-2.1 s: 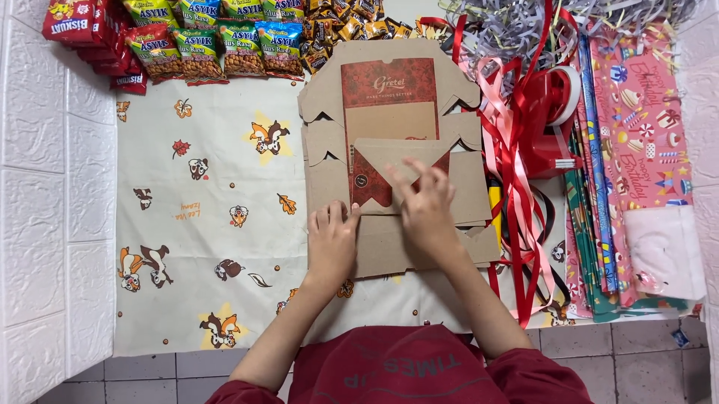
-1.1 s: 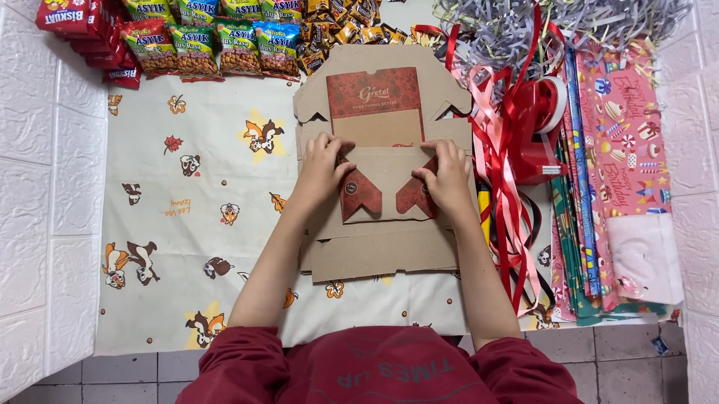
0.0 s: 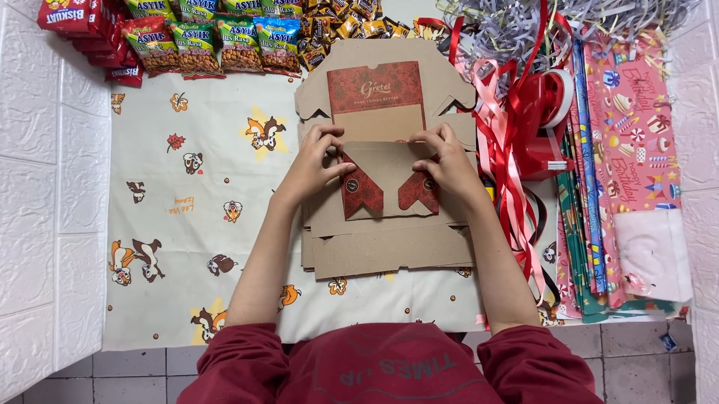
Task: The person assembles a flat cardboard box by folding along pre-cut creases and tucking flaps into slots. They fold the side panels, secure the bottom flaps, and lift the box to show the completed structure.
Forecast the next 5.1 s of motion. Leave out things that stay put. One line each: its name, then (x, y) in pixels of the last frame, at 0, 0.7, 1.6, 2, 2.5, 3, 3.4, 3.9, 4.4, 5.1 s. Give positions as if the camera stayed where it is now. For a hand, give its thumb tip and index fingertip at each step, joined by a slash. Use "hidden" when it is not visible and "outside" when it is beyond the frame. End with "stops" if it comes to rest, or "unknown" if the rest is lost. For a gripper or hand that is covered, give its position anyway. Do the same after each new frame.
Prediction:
left hand: (353, 169)/(342, 153) (351, 165)/(353, 129) (363, 159)/(367, 146) (365, 158)/(366, 152) (362, 160)/(368, 163) (371, 172)/(382, 157) (371, 173)/(380, 155) (369, 173)/(378, 157) (369, 175)/(378, 158) (358, 172)/(363, 156)
right hand: (413, 167)/(409, 141) (421, 162)/(418, 145) (425, 162)/(397, 144) (405, 151)/(405, 157) (407, 168)/(399, 163) (406, 178)/(387, 157) (435, 177)/(411, 163) (445, 178)/(420, 162) (447, 172)/(425, 160) (389, 176)/(366, 154)

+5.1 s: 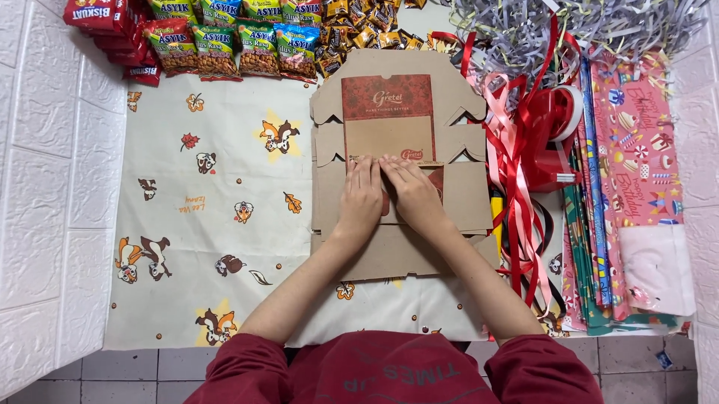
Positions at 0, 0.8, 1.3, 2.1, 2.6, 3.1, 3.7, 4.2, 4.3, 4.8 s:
red and brown Gretel cardboard box: (391, 149) (392, 148) (393, 150) (395, 151) (393, 151) (398, 152) (403, 144) (428, 142) (425, 166) (432, 180)
left hand: (373, 178)/(378, 163) (374, 179)/(376, 160) (372, 177)/(377, 163) (352, 191)/(373, 157) (345, 179)/(368, 156) (346, 169)/(349, 144) (333, 167)/(341, 146) (338, 156)/(334, 153) (334, 156)/(328, 136) (357, 167)/(351, 164)
right hand: (402, 184)/(380, 161) (405, 169)/(413, 167) (450, 179)/(437, 168) (408, 213)/(387, 193) (370, 230)/(352, 215) (446, 190)/(449, 164) (459, 192)/(464, 191) (600, 76)/(621, 47) (614, 119)/(614, 15) (502, 184)/(522, 142)

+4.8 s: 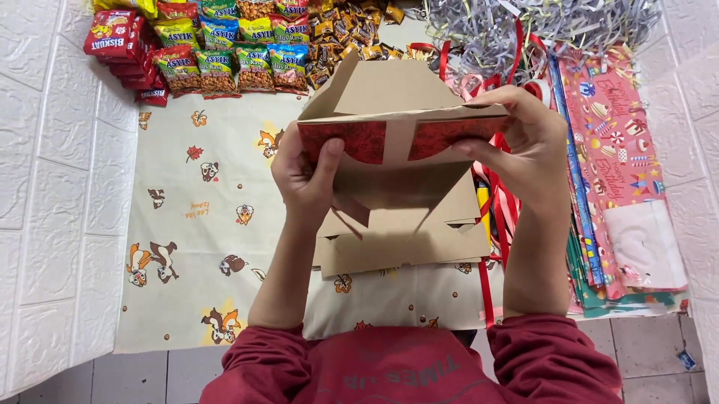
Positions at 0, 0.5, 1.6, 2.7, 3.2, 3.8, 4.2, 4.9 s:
red and brown Gretel cardboard box: (399, 146) (393, 169) (393, 153) (392, 145) (390, 147) (390, 155) (390, 154) (387, 146)
left hand: (333, 139)/(329, 139) (334, 128)/(331, 147) (377, 168)/(309, 93) (329, 150)/(338, 129) (336, 149)/(339, 129) (385, 170)/(369, 140) (386, 170)/(369, 138) (378, 175)/(357, 145)
right hand: (459, 143)/(471, 105) (445, 132)/(470, 80) (456, 103)/(482, 63) (433, 102)/(465, 60) (424, 135)/(428, 117) (398, 158)/(407, 135) (405, 178)/(414, 153) (398, 188)/(394, 175)

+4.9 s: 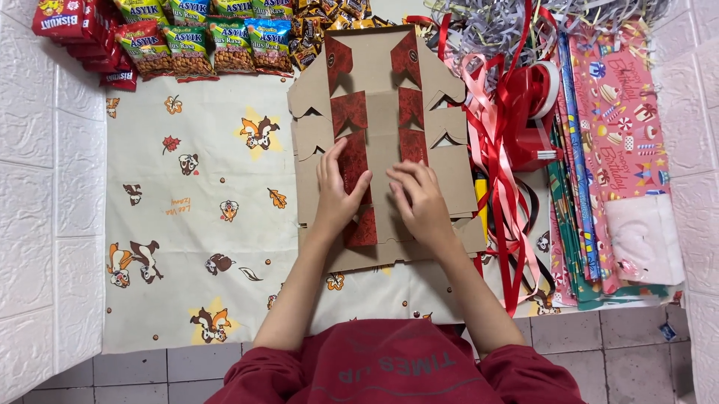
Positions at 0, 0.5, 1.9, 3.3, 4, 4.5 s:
red and brown Gretel cardboard box: (380, 141) (379, 149) (396, 139) (399, 138) (390, 129) (376, 135)
left hand: (369, 174)/(346, 141) (337, 193)/(323, 162) (351, 199)/(352, 175) (364, 186)/(343, 161) (345, 196)/(337, 161) (352, 189)/(320, 153)
right hand: (391, 186)/(387, 172) (367, 270)/(379, 237) (363, 199)/(365, 195) (376, 195)/(371, 173) (436, 188)/(437, 162) (403, 209)/(404, 173)

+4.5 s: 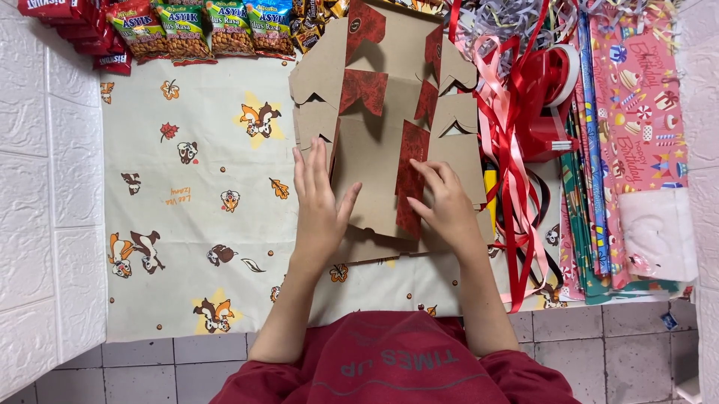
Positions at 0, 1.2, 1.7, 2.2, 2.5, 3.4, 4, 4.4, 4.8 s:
left hand: (358, 182)/(324, 143) (421, 219)/(420, 209) (429, 199)/(430, 168) (443, 201)/(449, 174) (438, 144)/(470, 109) (452, 154)/(448, 150) (452, 148)/(455, 149) (463, 133)/(458, 146) (464, 137)/(460, 144)
right hand: (410, 202)/(412, 163) (447, 178)/(451, 167) (449, 182)/(463, 155) (451, 174)/(450, 166) (454, 178)/(447, 172) (448, 161)/(466, 164) (444, 157)/(450, 155) (461, 166)/(460, 153) (453, 158)/(453, 160)

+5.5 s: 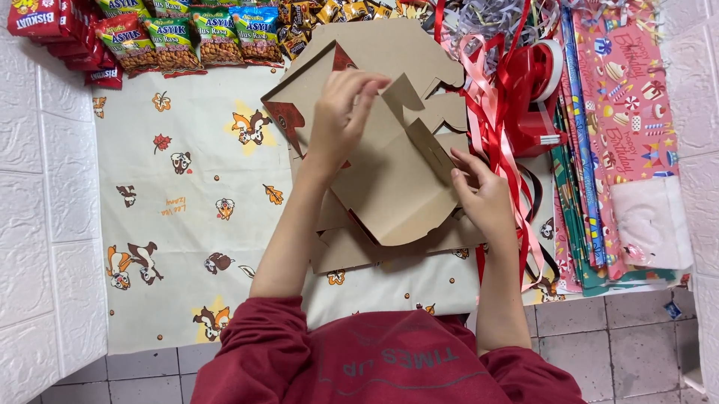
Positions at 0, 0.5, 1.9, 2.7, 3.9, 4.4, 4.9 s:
red and brown Gretel cardboard box: (366, 146) (358, 165) (377, 160) (392, 153) (385, 135) stops
left hand: (376, 86)/(388, 83) (285, 180)/(273, 162) (326, 183)/(321, 178) (330, 200)/(332, 187) (336, 196)/(335, 180) (336, 195)/(338, 177) (333, 188)/(335, 172)
right hand: (454, 171)/(452, 150) (448, 184)/(436, 167) (385, 132)/(385, 104) (345, 153)/(346, 149) (340, 189)/(336, 177) (353, 188)/(342, 183) (362, 194)/(343, 190)

